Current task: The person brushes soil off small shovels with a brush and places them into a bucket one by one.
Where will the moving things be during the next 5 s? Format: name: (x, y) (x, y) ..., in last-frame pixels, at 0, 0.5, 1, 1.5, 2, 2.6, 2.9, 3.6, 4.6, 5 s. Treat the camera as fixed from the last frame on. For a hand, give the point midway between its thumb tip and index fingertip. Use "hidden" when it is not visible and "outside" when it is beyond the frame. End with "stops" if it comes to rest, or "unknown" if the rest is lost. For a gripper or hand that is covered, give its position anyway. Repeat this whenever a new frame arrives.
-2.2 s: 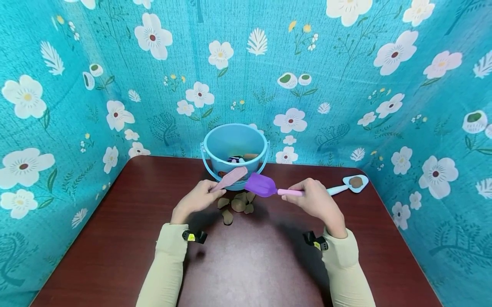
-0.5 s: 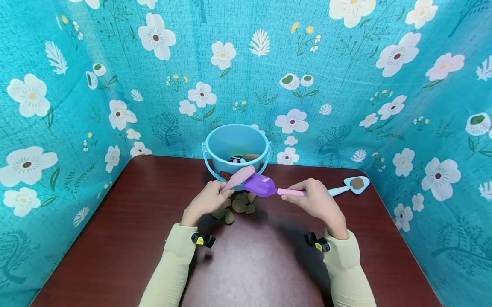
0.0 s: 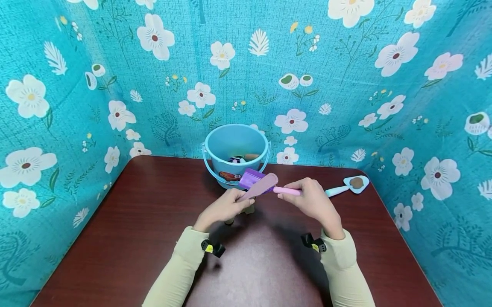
pink brush: (259, 187) (249, 181) (236, 178) (235, 179) (238, 178) (251, 180) (260, 184) (252, 180) stops
left hand: (253, 206) (242, 201) (231, 196) (228, 198) (231, 199) (243, 201) (253, 204) (247, 200) (251, 203) (251, 202)
right hand: (284, 194) (290, 194) (295, 193) (298, 194) (298, 196) (292, 197) stops

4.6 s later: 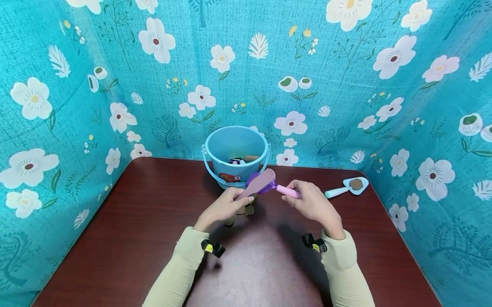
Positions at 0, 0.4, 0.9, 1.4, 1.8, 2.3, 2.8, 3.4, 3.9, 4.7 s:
pink brush: (258, 183) (255, 183) (247, 182) (261, 185) (256, 185) (252, 183) (250, 181) (255, 183) (250, 181) (260, 183)
left hand: (251, 204) (250, 203) (242, 200) (255, 205) (249, 203) (244, 201) (244, 200) (251, 203) (244, 200) (256, 203)

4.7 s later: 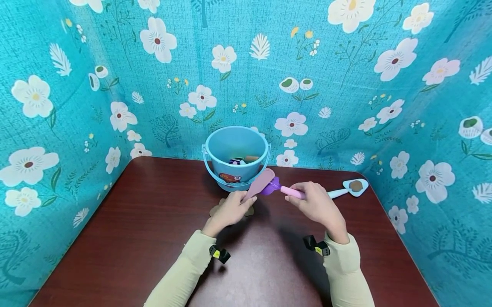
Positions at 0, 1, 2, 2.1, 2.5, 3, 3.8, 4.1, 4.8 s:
pink brush: (260, 183) (254, 180) (254, 180) (256, 181) (259, 182) (244, 177) (257, 179) (253, 177) (247, 179)
purple shovel with pink handle: (278, 187) (275, 185) (277, 184) (276, 184) (275, 185) (276, 182) (277, 182) (278, 182) (293, 170)
left hand: (256, 204) (250, 200) (248, 200) (251, 201) (255, 203) (242, 197) (253, 202) (250, 200) (242, 200)
right hand: (292, 196) (289, 195) (291, 194) (290, 194) (288, 195) (291, 194) (290, 192) (293, 193) (306, 182)

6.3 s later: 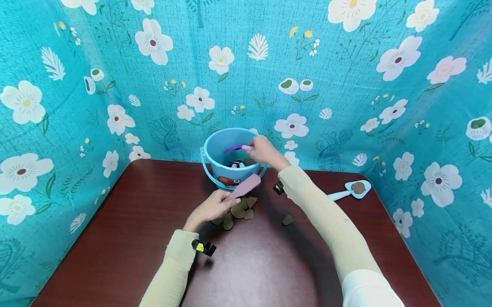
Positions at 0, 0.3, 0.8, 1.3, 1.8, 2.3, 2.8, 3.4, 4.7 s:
pink brush: (244, 187) (243, 187) (243, 187) (243, 184) (244, 185) (245, 185) (245, 186) (246, 187) (262, 196)
purple shovel with pink handle: (241, 148) (243, 153) (242, 159) stops
light blue shovel: (349, 191) (349, 191) (349, 191) (349, 191) (356, 190) (351, 190) (348, 191) (313, 190) (275, 201)
flat brown soil clump: (358, 188) (358, 188) (358, 188) (358, 188) (358, 188) (352, 184) (342, 184) (303, 185) hidden
left hand: (239, 206) (238, 206) (238, 206) (237, 204) (239, 205) (240, 205) (240, 205) (241, 206) (257, 215)
right hand: (252, 152) (248, 155) (251, 155) (284, 140) (336, 189) (353, 200) (354, 203) (325, 200) (290, 206)

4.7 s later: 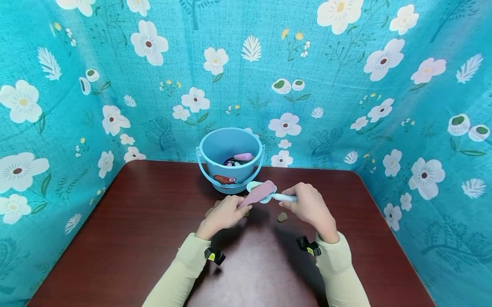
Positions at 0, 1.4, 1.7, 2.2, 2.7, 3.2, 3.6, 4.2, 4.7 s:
pink brush: (258, 193) (251, 188) (251, 187) (249, 186) (241, 181) (237, 179) (249, 188) (253, 193) (236, 184)
flat brown soil clump: hidden hidden hidden hidden (251, 183) (247, 182) (262, 178) (285, 171) (285, 171)
left hand: (253, 211) (246, 205) (245, 204) (244, 204) (237, 200) (231, 199) (243, 207) (247, 210) (230, 203)

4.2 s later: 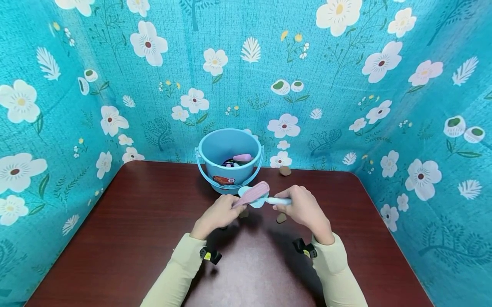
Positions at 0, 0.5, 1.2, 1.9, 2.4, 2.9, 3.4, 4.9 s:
pink brush: (252, 194) (235, 185) (252, 190) (247, 187) (240, 182) (260, 193) (250, 187) (237, 175)
left hand: (246, 211) (230, 203) (247, 209) (242, 206) (235, 201) (253, 212) (244, 207) (232, 197)

